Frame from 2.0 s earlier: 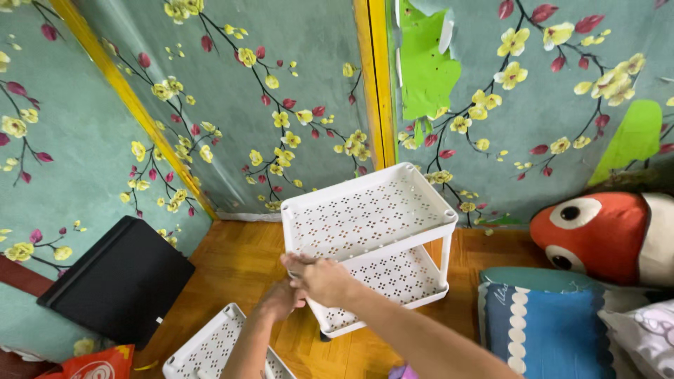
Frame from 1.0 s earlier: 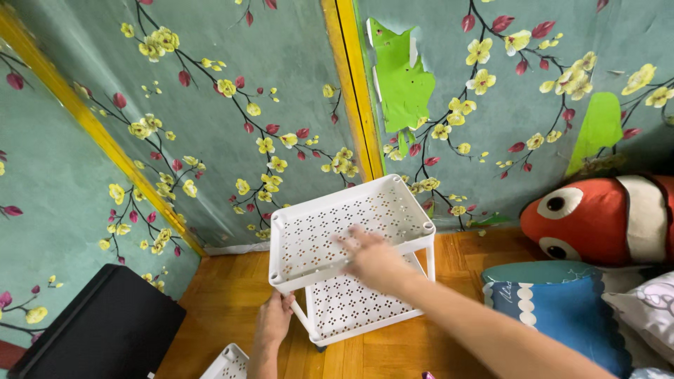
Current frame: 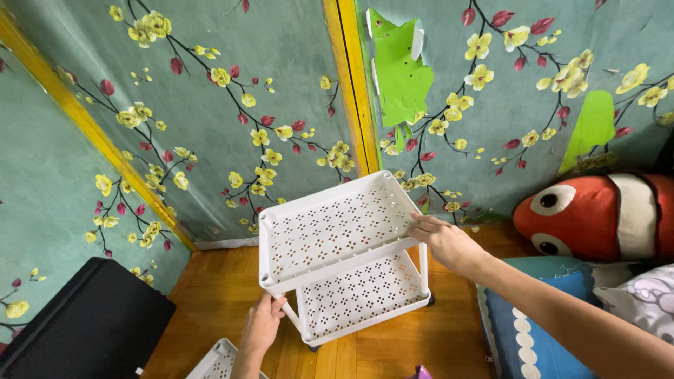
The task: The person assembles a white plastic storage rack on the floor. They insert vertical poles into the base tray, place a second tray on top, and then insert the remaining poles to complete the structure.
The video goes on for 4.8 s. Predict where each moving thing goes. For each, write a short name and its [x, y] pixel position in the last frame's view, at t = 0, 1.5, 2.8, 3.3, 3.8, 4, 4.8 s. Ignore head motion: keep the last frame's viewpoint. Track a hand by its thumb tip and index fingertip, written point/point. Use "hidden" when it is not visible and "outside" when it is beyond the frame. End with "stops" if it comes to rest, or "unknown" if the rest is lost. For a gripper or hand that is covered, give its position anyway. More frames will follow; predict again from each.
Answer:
white two-tier plastic rack: [345, 260] [331, 265] [341, 258] [342, 260] [341, 262] [341, 266] [349, 263]
left hand: [283, 297]/[281, 292] [291, 288]/[305, 277] [257, 285]/[262, 281] [258, 281]/[260, 280] [264, 278]/[264, 277] [260, 283]/[260, 283] [271, 277]/[271, 276]
right hand: [431, 243]/[410, 230] [383, 243]/[384, 230] [381, 212]/[390, 182] [375, 222]/[372, 194] [374, 260]/[374, 233] [370, 227]/[377, 192] [376, 258]/[381, 220]

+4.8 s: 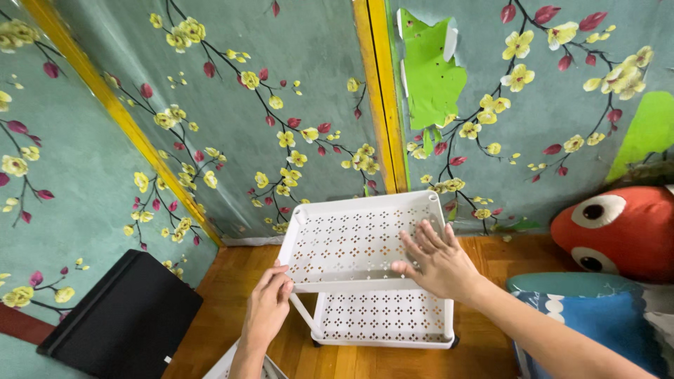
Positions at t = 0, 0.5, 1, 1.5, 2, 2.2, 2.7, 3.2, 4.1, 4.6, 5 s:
white two-tier plastic rack: [369, 272] [375, 266] [387, 268] [367, 274] [369, 280] [369, 280] [369, 280] [369, 280] [369, 280] [358, 283] [353, 283]
white plastic pole: hidden hidden hidden hidden hidden hidden outside outside [431, 166] [448, 159] [442, 162]
left hand: [289, 281]/[289, 281] [302, 284]/[300, 284] [297, 291]/[297, 275] [270, 291]/[274, 275] [267, 346]/[266, 343] outside outside outside [410, 267]/[398, 253] [426, 265]/[399, 275] [436, 261]/[432, 247]
right hand: [397, 267]/[404, 227] [374, 265]/[376, 224] [306, 307]/[291, 281] [403, 254]/[411, 221] [361, 295]/[353, 270] outside outside outside [422, 168]/[422, 164] [439, 166]/[441, 155] [436, 168]/[435, 161]

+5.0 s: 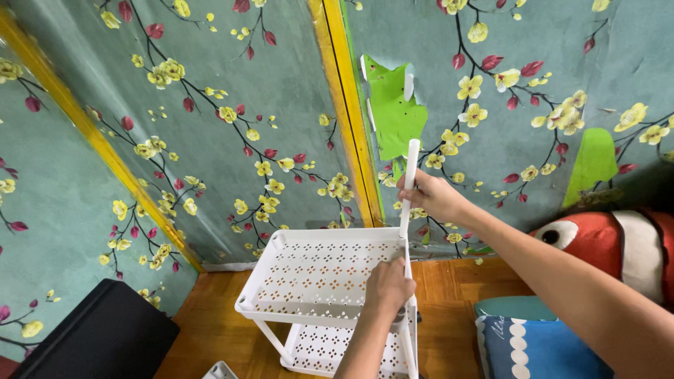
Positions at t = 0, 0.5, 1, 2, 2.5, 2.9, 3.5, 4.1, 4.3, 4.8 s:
white two-tier plastic rack: [333, 303] [337, 291] [343, 289] [341, 292] [342, 293] [343, 291] [343, 291] [343, 294] [340, 295] [334, 301]
white plastic pole: [409, 187] [407, 190] [414, 192] [407, 191] [411, 193] [416, 192] [415, 192] [408, 192] [406, 192] [388, 229]
left hand: [408, 282]/[405, 268] [404, 292]/[400, 284] [404, 294]/[404, 285] [403, 294]/[402, 286] [407, 295]/[402, 288] [405, 293]/[404, 283] [349, 281]/[344, 303] [359, 291]/[349, 306] [356, 300]/[345, 311] [390, 321]/[392, 304]
right hand: [404, 194]/[403, 187] [389, 199]/[402, 210] [391, 202]/[402, 207] [389, 208]/[405, 220] [394, 180]/[400, 198] [403, 203]/[405, 218] [405, 210]/[406, 228] [394, 191]/[397, 208] [388, 207]/[400, 218] [366, 261]/[388, 267]

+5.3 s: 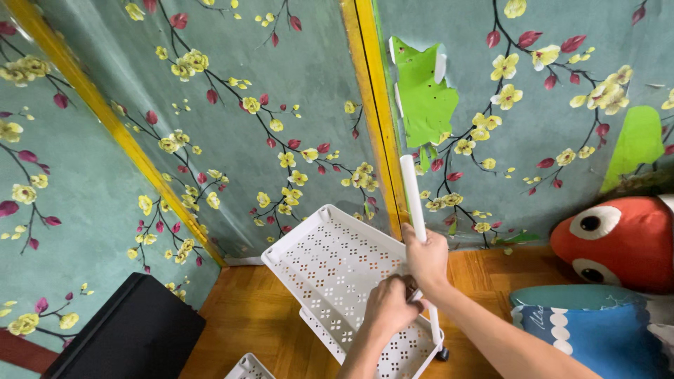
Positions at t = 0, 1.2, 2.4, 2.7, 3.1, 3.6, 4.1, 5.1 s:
white two-tier plastic rack: [353, 295] [365, 287] stops
white plastic pole: [416, 211] [437, 183] [433, 185] [442, 185] [439, 187] [442, 186] [443, 184] [436, 186]
left hand: [426, 306]/[415, 293] [397, 347]/[387, 327] [395, 344]/[385, 323] [392, 345]/[383, 325] [393, 345]/[384, 326] [393, 345]/[385, 326] [396, 346]/[387, 325] [382, 342]/[387, 325]
right hand: [408, 227]/[409, 249] [424, 201]/[430, 217] [421, 209]/[428, 221] [423, 221]/[441, 224] [421, 211]/[432, 227] [427, 194]/[431, 208] [421, 215]/[441, 218] [418, 198]/[424, 210]

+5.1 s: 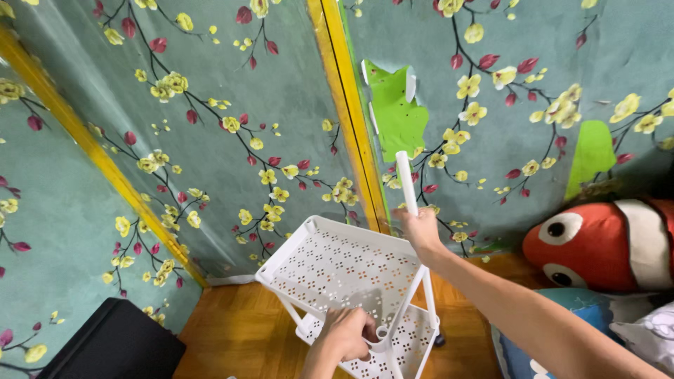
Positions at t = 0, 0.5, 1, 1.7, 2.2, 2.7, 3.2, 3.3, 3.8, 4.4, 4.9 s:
white two-tier plastic rack: [350, 300] [348, 296] [345, 298] [347, 301] [346, 303] [333, 299] [326, 302] stops
white plastic pole: [411, 201] [414, 200] [408, 198] [409, 200] [411, 200] [371, 187] stops
white plastic pole: hidden hidden hidden hidden hidden hidden outside outside outside outside [297, 239]
left hand: [365, 360]/[370, 342] [370, 360]/[369, 339] [370, 361]/[369, 342] [375, 360]/[370, 343] [394, 366]/[372, 343] [394, 334]/[376, 311] [345, 336]/[345, 295] [323, 345]/[322, 307] outside outside [318, 288]/[308, 269]
right hand: [396, 212]/[401, 224] [409, 220]/[410, 235] [392, 214]/[402, 225] [404, 220]/[408, 236] [395, 202]/[400, 217] [389, 251]/[406, 231] [370, 306]/[369, 298] [367, 308]/[366, 300] [369, 306]/[366, 299] [370, 311]/[370, 301] [379, 291]/[376, 281]

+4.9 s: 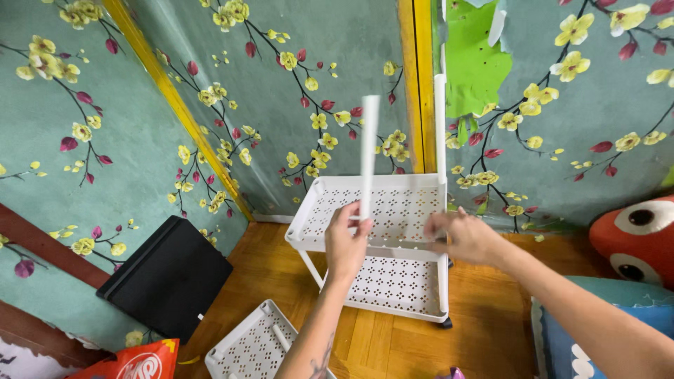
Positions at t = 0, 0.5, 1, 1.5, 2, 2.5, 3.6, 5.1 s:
white plastic pole: [368, 160] [445, 161] [440, 176] [444, 171] [439, 171] [444, 173] stops
left hand: [370, 222]/[363, 202] [422, 248]/[406, 223] [409, 247]/[406, 246] [409, 246]/[403, 246] [410, 247]/[403, 246] stops
right hand: [429, 236]/[427, 226] [431, 203]/[428, 196] [434, 221]/[430, 216] [422, 188]/[434, 203] [421, 204]/[439, 207] [422, 211]/[445, 210] [419, 201]/[433, 212] [420, 202]/[443, 212]

